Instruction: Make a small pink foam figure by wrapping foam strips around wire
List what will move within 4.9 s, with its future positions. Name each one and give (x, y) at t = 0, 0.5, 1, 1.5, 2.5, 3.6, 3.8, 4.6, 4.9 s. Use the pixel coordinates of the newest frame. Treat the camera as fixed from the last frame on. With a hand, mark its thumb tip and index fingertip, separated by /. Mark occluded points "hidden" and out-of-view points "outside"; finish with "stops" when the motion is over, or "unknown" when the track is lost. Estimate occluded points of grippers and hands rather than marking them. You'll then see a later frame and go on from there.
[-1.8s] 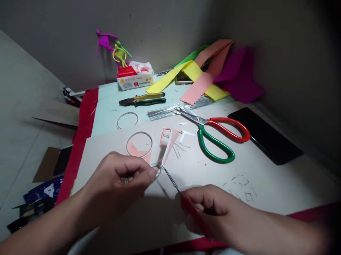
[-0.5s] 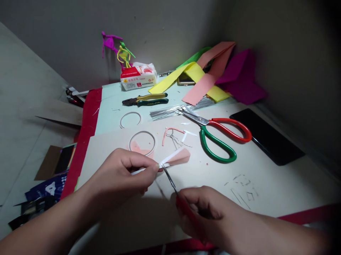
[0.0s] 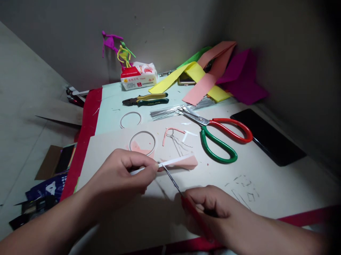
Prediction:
small red-handled scissors: (185, 199) (184, 204) (180, 203) (182, 206) (189, 206) (189, 191) stops
pink foam piece: (181, 164) (182, 177) (179, 170) (175, 163) (173, 176) (167, 180) (167, 180) (169, 180) (171, 178)
thin white tape roll: (140, 170) (139, 168) (139, 172) (139, 177) (141, 179) (148, 155) (144, 153) stops
white tape backing strip: (176, 159) (176, 163) (174, 161) (171, 158) (164, 167) hidden hidden hidden hidden
left hand: (159, 171)/(153, 187) (157, 168)/(152, 185) (160, 173)/(157, 183) (160, 177)/(155, 190) (153, 186)/(156, 192) (149, 166)/(153, 169) (145, 163)/(150, 166) (168, 201)/(166, 178) (170, 202)/(170, 177)
right hand: (184, 223)/(205, 225) (193, 237)/(209, 243) (184, 234)/(193, 236) (186, 234)/(197, 241) (195, 225)/(213, 231) (202, 179)/(195, 186) (181, 177)/(177, 181) (182, 176)/(179, 177) (184, 172)/(179, 173)

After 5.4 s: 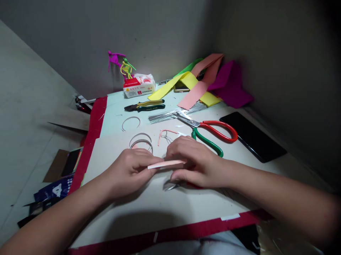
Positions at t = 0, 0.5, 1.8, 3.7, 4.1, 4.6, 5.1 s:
pink foam piece: (167, 165) (171, 169) (178, 197) (148, 155) (143, 150) (165, 168) (166, 166)
wire figure with pink-wrapped arms: (167, 138) (167, 138) (167, 138) (167, 138) (167, 138) (168, 132) (159, 143)
white tape backing strip: (160, 165) (168, 156) (169, 175) (181, 132) hidden hidden hidden
left hand: (157, 166)/(171, 166) (163, 160)/(166, 170) (171, 180)/(158, 193) (133, 151)/(138, 156) (122, 149)/(134, 140) (149, 161)/(157, 165) (149, 161)/(161, 156)
right hand: (172, 173)/(170, 163) (173, 159)/(175, 164) (176, 177)/(174, 180) (197, 125)/(198, 129) (189, 144)/(178, 141) (182, 139)/(182, 142) (177, 151)/(176, 154)

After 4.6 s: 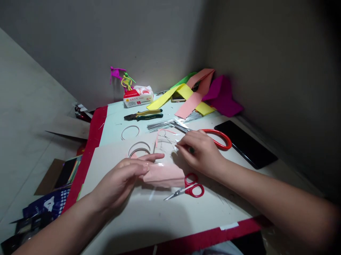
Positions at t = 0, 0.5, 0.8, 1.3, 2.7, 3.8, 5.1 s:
pink foam piece: (164, 176) (165, 174) (162, 172) (155, 182) (179, 204) (158, 216) (170, 216)
wire figure with pink-wrapped arms: (166, 141) (158, 151) (157, 154) (156, 158) (162, 171) (154, 171) (162, 175)
left hand: (148, 170)/(157, 173) (149, 169)/(160, 165) (145, 167)/(154, 159) (143, 169)/(153, 163) (167, 190)/(177, 203) (155, 187)/(155, 204) (162, 190)/(166, 204)
right hand: (180, 147)/(180, 150) (175, 159)/(175, 162) (176, 161)/(175, 165) (174, 163)/(172, 166) (177, 181)/(164, 181) (176, 164)/(175, 166) (169, 182)/(167, 192)

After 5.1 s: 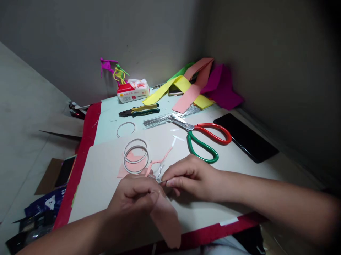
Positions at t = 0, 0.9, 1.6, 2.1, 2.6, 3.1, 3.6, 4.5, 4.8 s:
pink foam piece: (166, 218) (146, 225) (143, 224) (160, 206) (157, 195) (155, 203) (158, 200) (161, 183) (163, 182)
wire figure with pink-wrapped arms: (158, 176) (154, 172) (153, 174) (150, 165) (145, 166) (146, 168) (138, 164) stops
left hand: (158, 190)/(163, 206) (151, 190)/(146, 210) (144, 190)/(138, 209) (149, 180)/(150, 195) (146, 182)/(154, 192) (148, 189)/(159, 202) (141, 185)/(158, 189) (146, 182)/(163, 175) (143, 181)/(161, 175)
right hand: (165, 182)/(164, 193) (177, 179)/(173, 181) (168, 188)/(165, 187) (170, 176)/(175, 178) (172, 175)/(168, 172) (173, 170)/(177, 177) (170, 181)/(180, 200) (172, 181)/(165, 165) (170, 174)/(171, 173)

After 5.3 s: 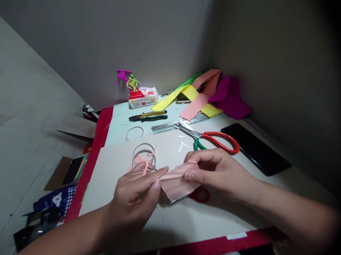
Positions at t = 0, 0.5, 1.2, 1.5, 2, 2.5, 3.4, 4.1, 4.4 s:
pink foam piece: (178, 181) (180, 177) (184, 188) (177, 199) (176, 201) (192, 209) (196, 211) (172, 174) (172, 178)
wire figure with pink-wrapped arms: (150, 165) (153, 166) (156, 165) (163, 177) (168, 183) (169, 184) (168, 193) (153, 173) (155, 174)
left hand: (159, 183)/(173, 170) (163, 182)/(172, 167) (159, 181)/(172, 162) (158, 187)/(160, 151) (167, 191)/(172, 196) (166, 188)/(164, 203) (172, 190)/(172, 209) (155, 171)/(161, 181) (159, 174)/(165, 180)
right hand: (185, 178)/(190, 178) (186, 176)/(190, 178) (193, 177)/(197, 177) (183, 195)/(187, 193) (183, 206)/(185, 203) (190, 204)/(192, 200) (194, 206)/(195, 201) (179, 165)/(176, 164) (178, 168)/(173, 165)

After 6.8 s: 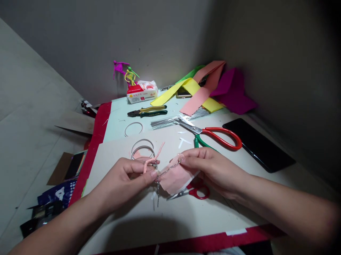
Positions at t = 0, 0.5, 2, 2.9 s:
left hand: (159, 171)/(161, 183) (159, 171)/(163, 178) (160, 179)/(155, 196) (164, 181)/(154, 200)
right hand: (178, 161)/(172, 167) (179, 161)/(173, 167) (177, 166)/(178, 177) (183, 164)/(173, 162)

